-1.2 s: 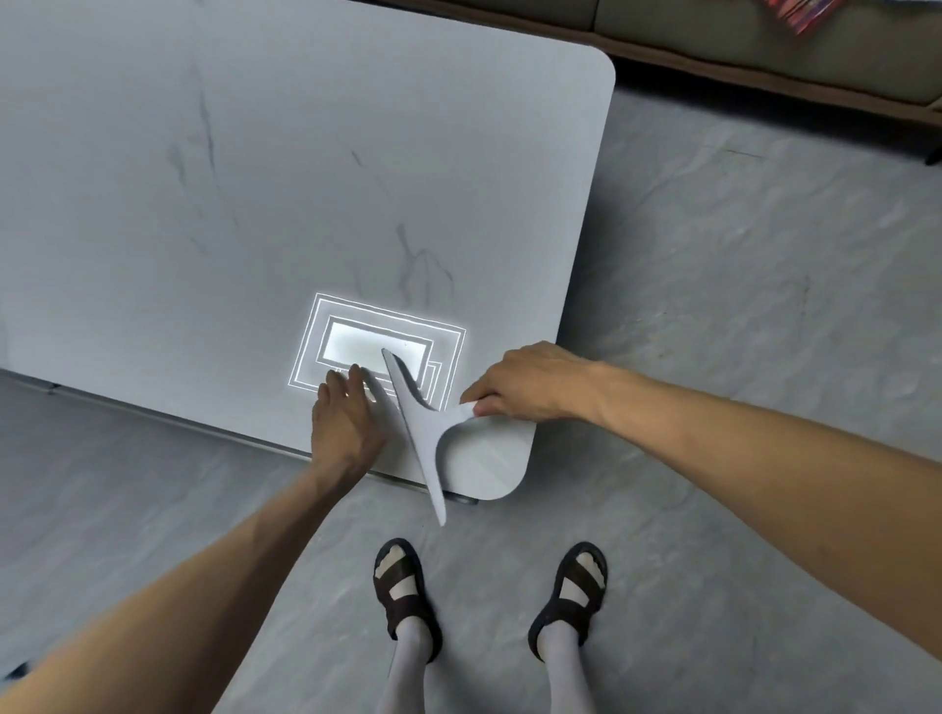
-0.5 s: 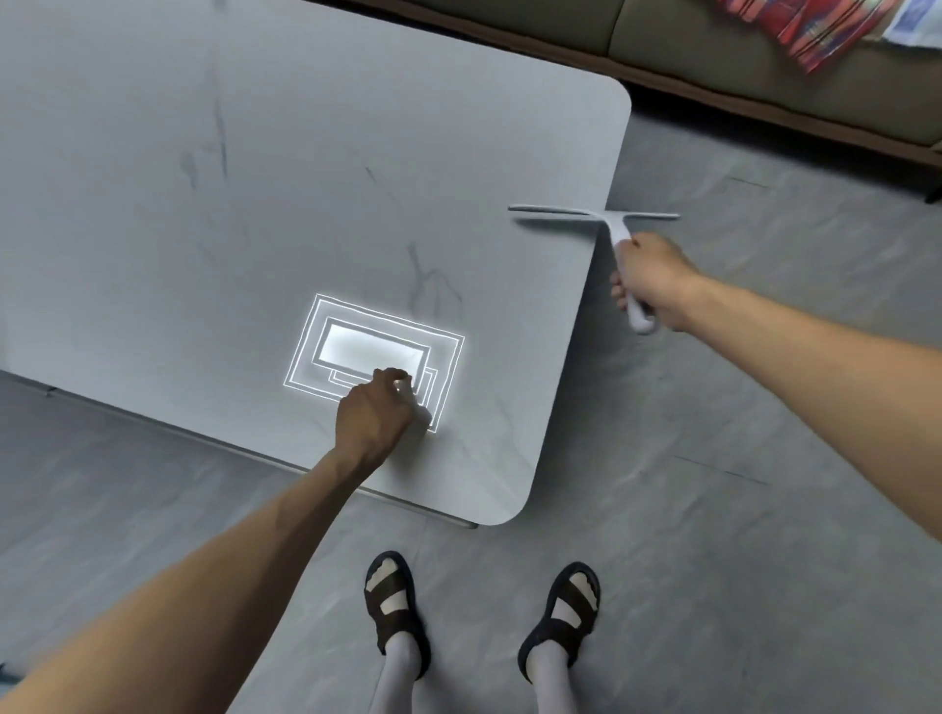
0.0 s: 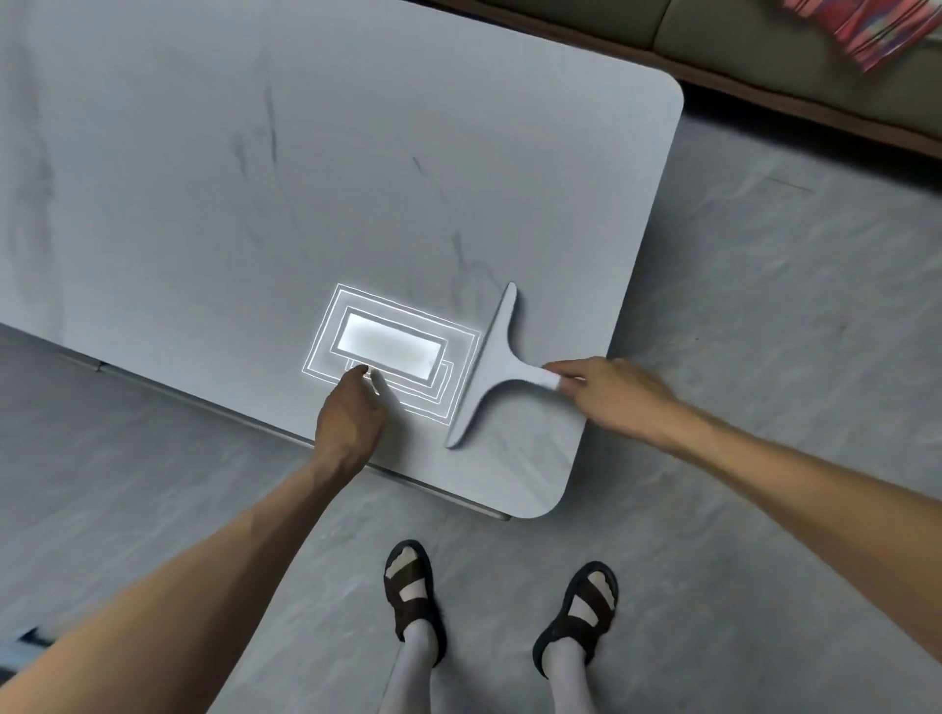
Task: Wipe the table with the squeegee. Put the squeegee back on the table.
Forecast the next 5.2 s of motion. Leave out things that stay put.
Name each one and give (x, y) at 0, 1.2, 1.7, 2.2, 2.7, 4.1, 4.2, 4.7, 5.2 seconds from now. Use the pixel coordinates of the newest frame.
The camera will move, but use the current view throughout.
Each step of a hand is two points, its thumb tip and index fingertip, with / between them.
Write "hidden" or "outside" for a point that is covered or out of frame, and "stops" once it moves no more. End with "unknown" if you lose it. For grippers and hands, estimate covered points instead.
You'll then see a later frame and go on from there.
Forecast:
white squeegee: (520, 371) (716, 351) (624, 249) (703, 220) (569, 262) (691, 348) (675, 349) hidden hidden
left hand: (369, 386)/(364, 369) (533, 433)/(466, 347) (517, 430)/(473, 340) (514, 427)/(474, 338) (512, 429)/(466, 343) (500, 403)/(461, 370) (468, 406)/(450, 379) unknown
right hand: (560, 372)/(534, 363) (768, 334)/(746, 335) (671, 267)/(656, 280) (737, 251)/(720, 272) (620, 283)/(590, 262) (746, 358)/(713, 347) (726, 364)/(697, 367) unknown

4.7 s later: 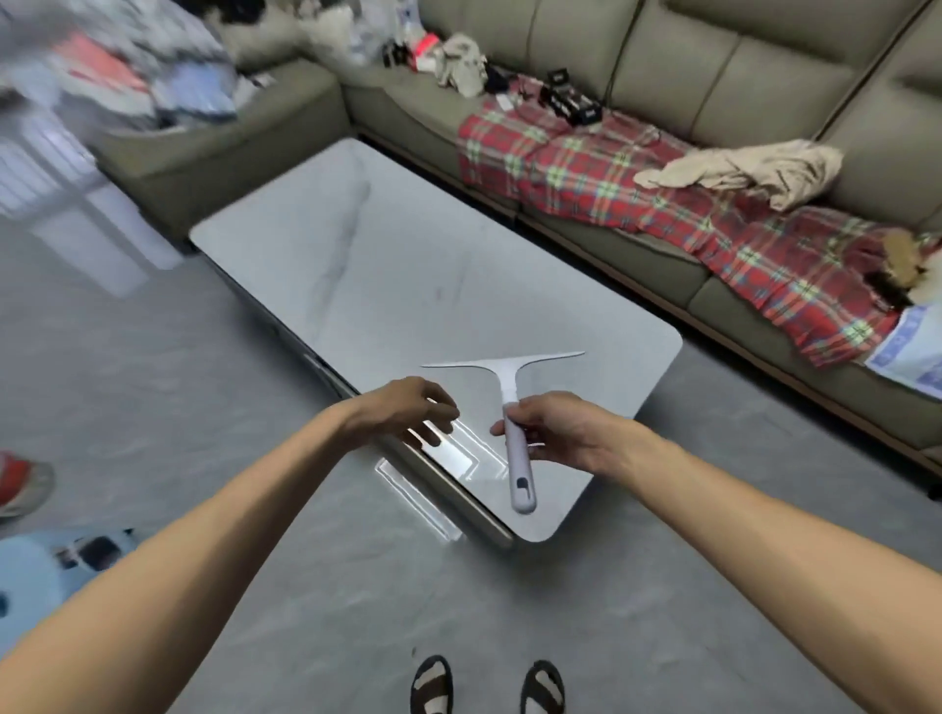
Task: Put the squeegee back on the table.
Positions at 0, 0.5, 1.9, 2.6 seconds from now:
white squeegee: (509, 390) (335, 531) outside outside
left hand: (454, 413)/(453, 419) (364, 653)/(350, 691) outside outside
right hand: (503, 411)/(496, 417) (336, 565)/(345, 584) outside outside

